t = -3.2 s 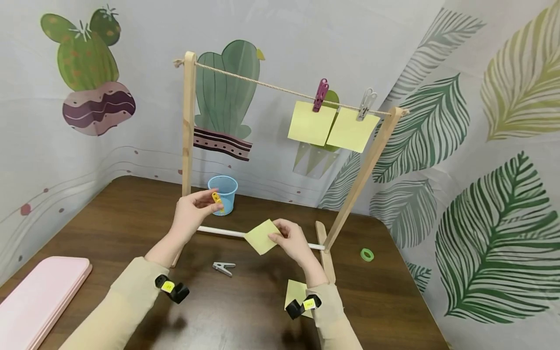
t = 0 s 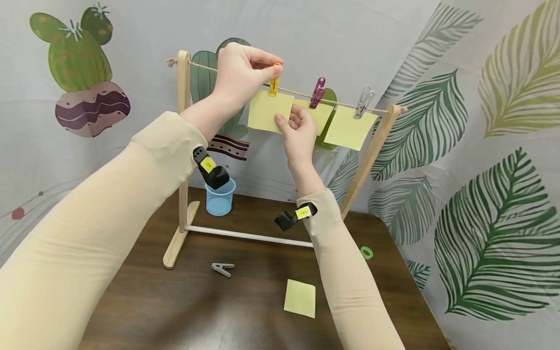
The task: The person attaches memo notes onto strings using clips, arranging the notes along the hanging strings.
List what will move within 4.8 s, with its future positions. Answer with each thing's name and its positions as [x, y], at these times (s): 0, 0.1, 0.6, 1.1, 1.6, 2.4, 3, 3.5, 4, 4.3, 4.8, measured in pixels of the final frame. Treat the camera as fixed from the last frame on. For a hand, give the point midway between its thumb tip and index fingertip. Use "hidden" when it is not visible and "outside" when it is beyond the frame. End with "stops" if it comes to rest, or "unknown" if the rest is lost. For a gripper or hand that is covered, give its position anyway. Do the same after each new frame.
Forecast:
left hand: [283, 64] [284, 66] [283, 69] [282, 68] [273, 81] [244, 139] [225, 187] [225, 225] [228, 245] [230, 258] [230, 268]
right hand: [280, 109] [280, 108] [279, 108] [278, 116] [271, 129] [283, 167] [287, 218] [285, 253] [288, 270] [290, 280] [290, 282]

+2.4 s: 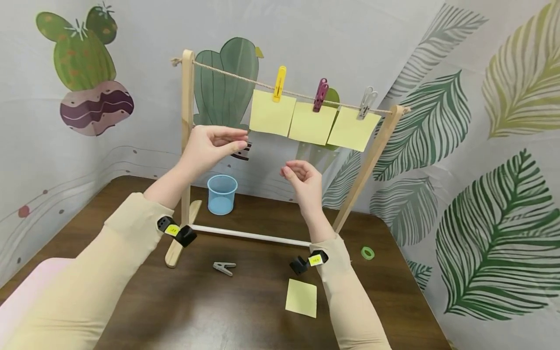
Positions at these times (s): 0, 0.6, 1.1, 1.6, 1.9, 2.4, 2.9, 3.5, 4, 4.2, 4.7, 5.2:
yellow memo note: [301, 297] [301, 297] [301, 297] [301, 297] [301, 297] [302, 294] [297, 290] [295, 289] [293, 286] stops
left hand: [247, 139] [227, 187] [227, 223] [230, 244] [231, 256] [231, 267] [232, 270] stops
right hand: [286, 166] [289, 217] [286, 252] [289, 269] [291, 279] [291, 281] [289, 277] [290, 284] [291, 285] [291, 285] [291, 286] [293, 276]

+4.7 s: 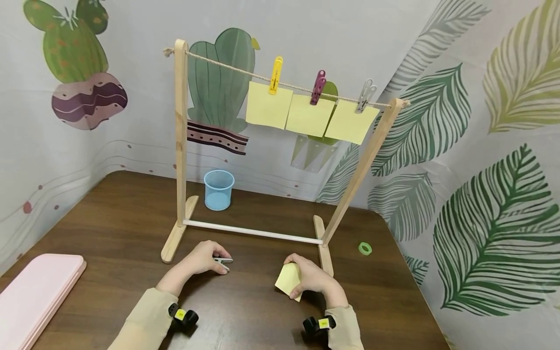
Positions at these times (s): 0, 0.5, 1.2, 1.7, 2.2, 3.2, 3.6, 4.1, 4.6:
grey clothespin: [222, 262] [223, 262] [223, 261] [223, 253] [222, 220] [226, 134] [232, 100] [234, 56] [226, 36]
yellow memo note: [290, 280] [290, 278] [290, 276] [282, 259] [265, 236] [231, 167] [224, 141] [226, 115] [225, 103]
left hand: [228, 268] [229, 268] [228, 267] [228, 258] [228, 224] [228, 135] [235, 103] [240, 55] [231, 30]
right hand: [288, 282] [290, 272] [293, 271] [285, 255] [271, 232] [241, 163] [235, 137] [237, 113] [237, 103]

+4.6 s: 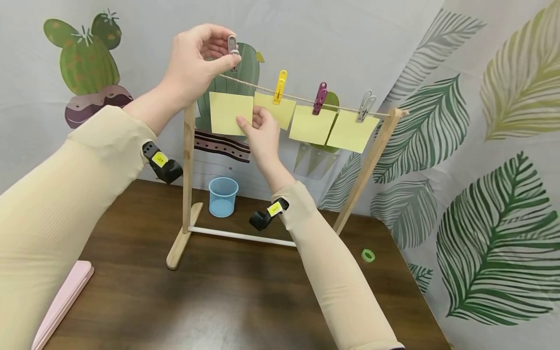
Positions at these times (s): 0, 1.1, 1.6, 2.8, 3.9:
grey clothespin: [233, 52] [228, 66] [228, 73] stops
left hand: [237, 46] [233, 51] [231, 56] [233, 61] [231, 95]
right hand: [242, 113] [240, 110] [239, 105] [242, 110] [256, 145]

